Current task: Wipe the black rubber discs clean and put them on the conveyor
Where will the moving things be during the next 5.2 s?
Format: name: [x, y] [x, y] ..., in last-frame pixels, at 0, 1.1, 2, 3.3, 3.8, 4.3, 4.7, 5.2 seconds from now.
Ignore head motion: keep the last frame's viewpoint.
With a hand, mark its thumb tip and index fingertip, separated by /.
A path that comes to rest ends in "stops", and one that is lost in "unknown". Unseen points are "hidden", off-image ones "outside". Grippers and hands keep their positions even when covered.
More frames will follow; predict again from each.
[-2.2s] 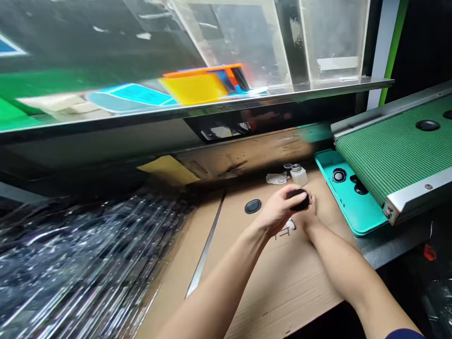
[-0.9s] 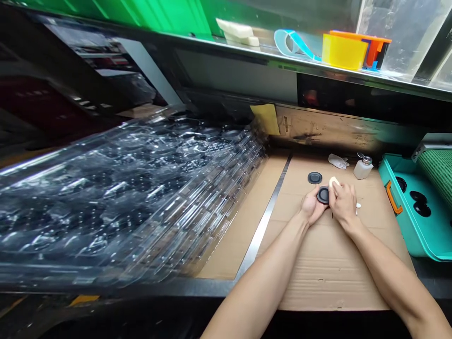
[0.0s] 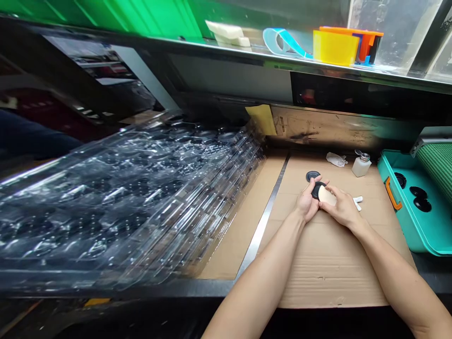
black rubber disc: [319, 190] [318, 197] [323, 195] [318, 190] [322, 192] [325, 192] [323, 190] [328, 198]
cream half-round sponge: [326, 196] [322, 189] [336, 178] [363, 188] stops
small white rag: [357, 202] [357, 202] hidden [341, 194] [370, 157] [364, 154] [363, 153] [343, 195]
left hand: [313, 178]/[322, 176] [318, 183]/[328, 183] [316, 183]/[326, 184] [310, 178]/[325, 180] [315, 179]/[326, 184] [317, 177]/[329, 183] [315, 175]/[329, 181] [319, 179]/[334, 193]
right hand: [323, 202]/[324, 190] [323, 191]/[326, 185] [335, 185]/[337, 180] [341, 194]/[339, 194] [371, 160]/[368, 159] [370, 160]/[366, 159] [367, 153]/[364, 152] [336, 191]/[335, 194]

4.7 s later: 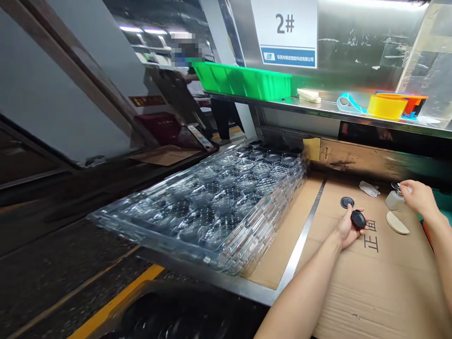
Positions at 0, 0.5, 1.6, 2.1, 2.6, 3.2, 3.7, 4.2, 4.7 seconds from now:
black rubber disc: [358, 219] [363, 228] [368, 237] [367, 236] [368, 235] [360, 231] [365, 239] [369, 245] [369, 243]
small white rag: [399, 188] [380, 228] [372, 230] [371, 229] [370, 228] [374, 231] [371, 234] stops
left hand: [352, 204]/[364, 210] [356, 208]/[369, 224] [366, 217]/[372, 240] [367, 216]/[372, 240] [367, 218]/[370, 243] [357, 219]/[370, 230] [363, 222]/[371, 237] [367, 227]/[372, 249] [369, 229]/[372, 249]
right hand: [403, 189]/[399, 187] [373, 223]/[370, 225] [369, 227]/[368, 228] [369, 228]/[367, 228] [369, 228]/[367, 230] [369, 228]/[367, 230] [370, 233]/[368, 236] stops

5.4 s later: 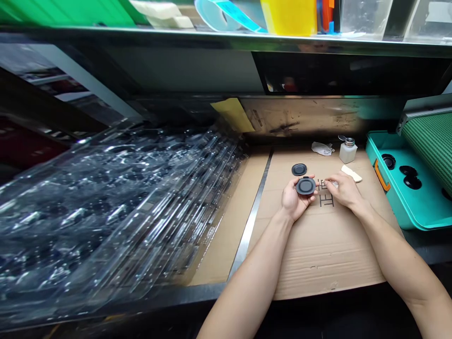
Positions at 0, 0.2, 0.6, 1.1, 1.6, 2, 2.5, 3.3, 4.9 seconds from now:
black rubber disc: [305, 186] [310, 187] [308, 186] [315, 186] [316, 187] [298, 180] [302, 181] [310, 182] [295, 205]
cream half-round sponge: [352, 173] [352, 173] [352, 173] [352, 173] [352, 173] [352, 173] [338, 170] [307, 187] [349, 173]
small white rag: [331, 185] [322, 187] [310, 189] [319, 180] [319, 183] [322, 194] [343, 199] stops
left hand: [300, 178]/[314, 176] [306, 179]/[317, 174] [303, 178]/[314, 175] [309, 178]/[318, 176] [312, 179]/[320, 177] [293, 176]/[303, 171] [296, 176]/[307, 168] [302, 175]/[314, 172] [304, 195]/[288, 191]
right hand: [326, 182]/[324, 183] [316, 183]/[318, 183] [312, 193]/[306, 189] [320, 185]/[316, 183] [319, 186]/[314, 187] [319, 194]/[319, 197] [334, 176]/[334, 167] [306, 191]/[304, 182] [345, 174]/[346, 173]

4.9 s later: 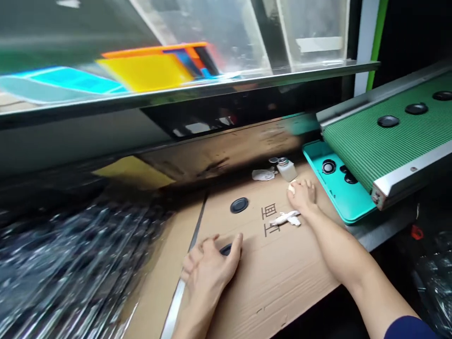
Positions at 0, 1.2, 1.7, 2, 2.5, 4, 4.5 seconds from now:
black rubber disc: [226, 250] [216, 264] stops
black rubber disc: [388, 121] [300, 179] [237, 216] [247, 214] [244, 216] [259, 213] [253, 220]
cream half-round sponge: [292, 188] hidden [259, 189] [233, 211] [225, 223] [237, 223] [238, 219]
left hand: [239, 233]/[223, 235] [301, 175]/[292, 168] [229, 212]/[232, 210] [228, 209]/[235, 207] [229, 209]/[239, 208] [241, 211]/[252, 205] [241, 211]/[252, 204]
right hand: [289, 190]/[292, 188] [291, 190]/[293, 186] [262, 196]/[265, 186] [241, 218]/[243, 208] [237, 225]/[237, 215] [246, 226]/[245, 215] [246, 226]/[245, 214]

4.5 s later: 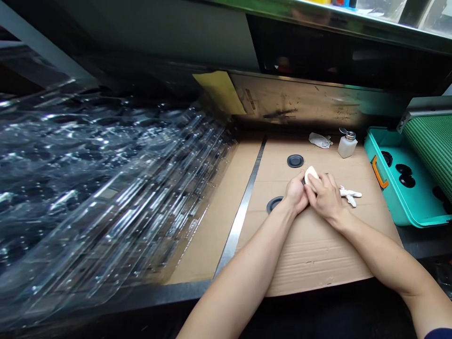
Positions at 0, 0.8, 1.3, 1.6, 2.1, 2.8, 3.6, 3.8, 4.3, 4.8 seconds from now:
black rubber disc: [307, 181] [311, 178] [315, 178] [315, 177] [316, 178] [311, 176] [317, 180] [315, 179] [293, 171] [311, 180]
cream half-round sponge: [311, 176] [319, 168] [311, 180] [312, 180] [312, 180] [325, 181] [324, 173] [320, 175] [354, 168] [357, 171]
small white rag: [350, 195] [350, 195] [350, 195] [350, 195] [350, 195] [350, 195] [350, 195] [350, 195] [350, 195] [324, 178]
left hand: [306, 169]/[318, 167] [305, 168]/[316, 168] [305, 169]/[316, 169] [305, 169]/[317, 167] [306, 169]/[317, 168] [303, 168]/[314, 165] [310, 172]/[322, 170] [310, 171]/[320, 170] [284, 161]/[298, 160] [302, 163]/[317, 170]
right hand: [309, 184]/[308, 173] [314, 180]/[314, 170] [311, 184]/[310, 174] [311, 184]/[311, 174] [312, 182]/[311, 173] [322, 177]/[324, 170] [319, 176]/[321, 172] [321, 174]/[323, 171] [349, 183]/[349, 179] [326, 179]/[322, 178]

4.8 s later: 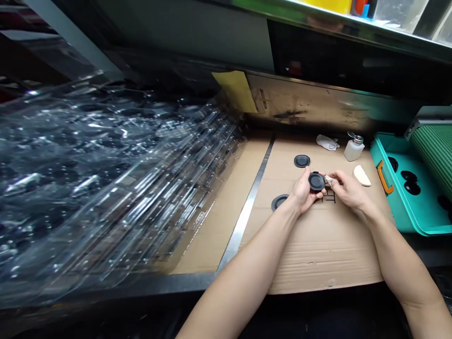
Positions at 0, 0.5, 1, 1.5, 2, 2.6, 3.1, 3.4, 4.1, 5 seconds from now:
black rubber disc: [316, 182] [321, 188] [322, 190] [321, 187] [321, 185] [320, 186] [315, 180] [316, 178] [320, 179] [323, 184]
cream half-round sponge: [362, 175] [362, 175] [362, 175] [362, 175] [362, 175] [362, 175] [356, 172] [353, 169] [328, 170] [332, 178]
small white rag: [330, 181] [328, 180] [327, 181] [326, 181] [325, 180] [323, 184] [349, 197] stops
left hand: [308, 165]/[322, 173] [319, 173]/[327, 182] [320, 175]/[324, 185] unknown
right hand: [331, 182]/[327, 180] [327, 180]/[323, 179] [324, 181]/[323, 184] [325, 181]/[324, 185] [324, 181]/[320, 181] [322, 186]/[318, 188] [345, 176]/[346, 180] [346, 174]/[348, 167] [322, 178]/[320, 171] [331, 176]/[333, 169]

